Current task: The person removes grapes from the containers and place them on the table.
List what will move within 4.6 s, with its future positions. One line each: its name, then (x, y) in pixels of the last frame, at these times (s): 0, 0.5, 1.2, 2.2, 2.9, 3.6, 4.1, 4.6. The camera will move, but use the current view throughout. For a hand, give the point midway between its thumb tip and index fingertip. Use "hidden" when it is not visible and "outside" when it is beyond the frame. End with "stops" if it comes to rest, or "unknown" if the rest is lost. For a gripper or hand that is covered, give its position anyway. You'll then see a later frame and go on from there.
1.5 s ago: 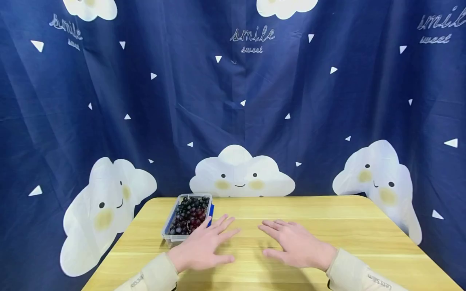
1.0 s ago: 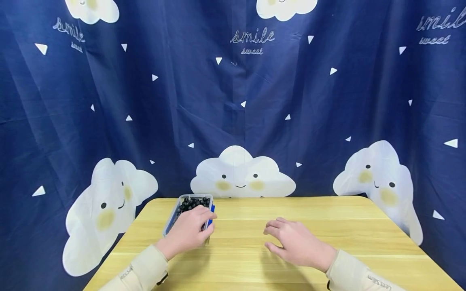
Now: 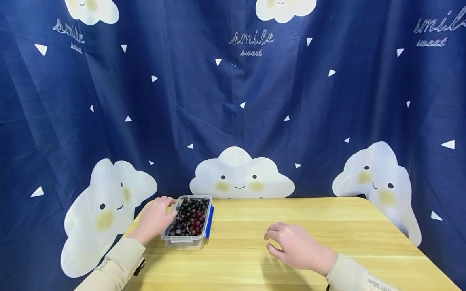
right hand: (266, 245) (266, 247) (263, 252) (233, 228) (222, 220) (211, 215) (205, 213) (204, 213)

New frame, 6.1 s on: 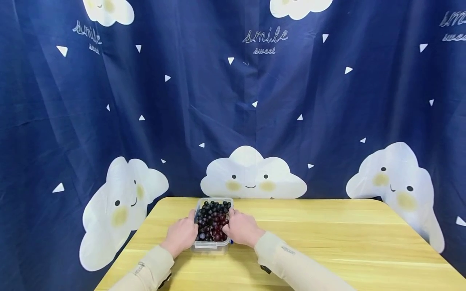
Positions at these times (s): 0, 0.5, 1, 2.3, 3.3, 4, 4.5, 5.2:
clear plastic grape container with blue clips: (213, 224) (218, 227) (220, 227) (228, 232) (233, 235) (235, 237) (237, 239) (237, 241)
bunch of black grapes: (213, 209) (218, 211) (220, 212) (228, 215) (233, 217) (234, 219) stops
left hand: (193, 218) (197, 221) (199, 220) (207, 225) (213, 230) (216, 225) stops
right hand: (227, 218) (232, 221) (235, 221) (243, 226) (249, 230) (250, 231) (252, 232) (252, 235)

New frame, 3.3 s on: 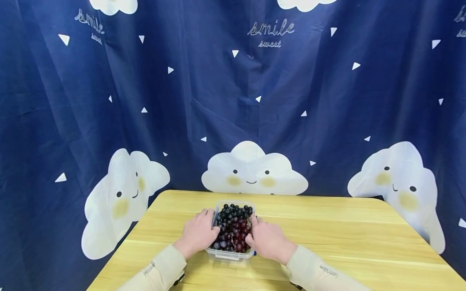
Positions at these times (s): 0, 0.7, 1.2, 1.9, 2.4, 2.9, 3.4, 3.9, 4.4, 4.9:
bunch of black grapes: (234, 213) (234, 214) (236, 215) (236, 216) (232, 219) (232, 219) (232, 219) (232, 219) (232, 223) (232, 223)
right hand: (249, 226) (250, 226) (252, 228) (252, 230) (254, 234) (239, 222) (231, 219) (225, 217) stops

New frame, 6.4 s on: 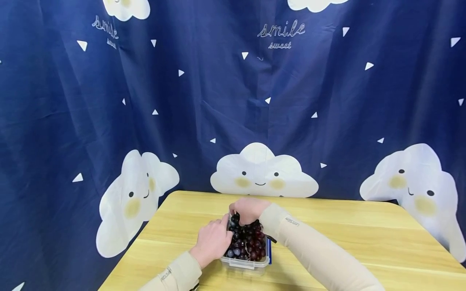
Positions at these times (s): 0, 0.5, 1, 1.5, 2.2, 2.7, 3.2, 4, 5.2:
bunch of black grapes: (241, 225) (241, 222) (242, 218) (243, 208) (252, 205) (257, 208) (266, 217) (285, 227) (289, 240)
right hand: (236, 222) (235, 218) (237, 215) (237, 205) (243, 201) (249, 205) (259, 210) (278, 220) (282, 231)

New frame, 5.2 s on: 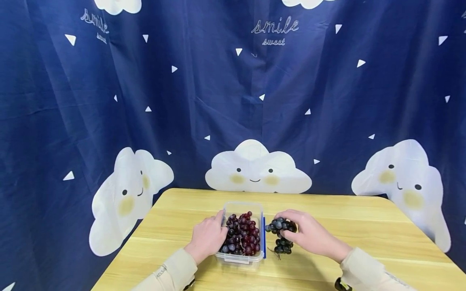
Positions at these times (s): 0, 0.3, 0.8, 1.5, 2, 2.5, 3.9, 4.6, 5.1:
right hand: (276, 227) (277, 229) (278, 223) (276, 216) (276, 216) (277, 219) (269, 238) (276, 242) (279, 244)

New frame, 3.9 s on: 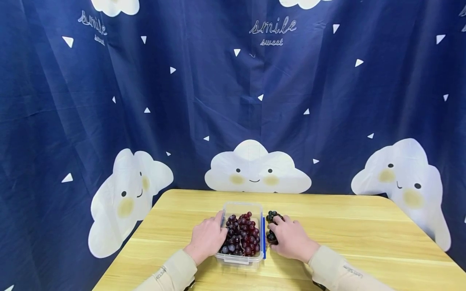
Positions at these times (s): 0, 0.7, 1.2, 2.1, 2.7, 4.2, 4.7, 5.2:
bunch of black grapes: (277, 230) (277, 228) (277, 228) (281, 235) stops
right hand: (269, 239) (276, 242) (279, 245) (280, 253) (278, 224) (276, 219) (274, 218) (275, 214)

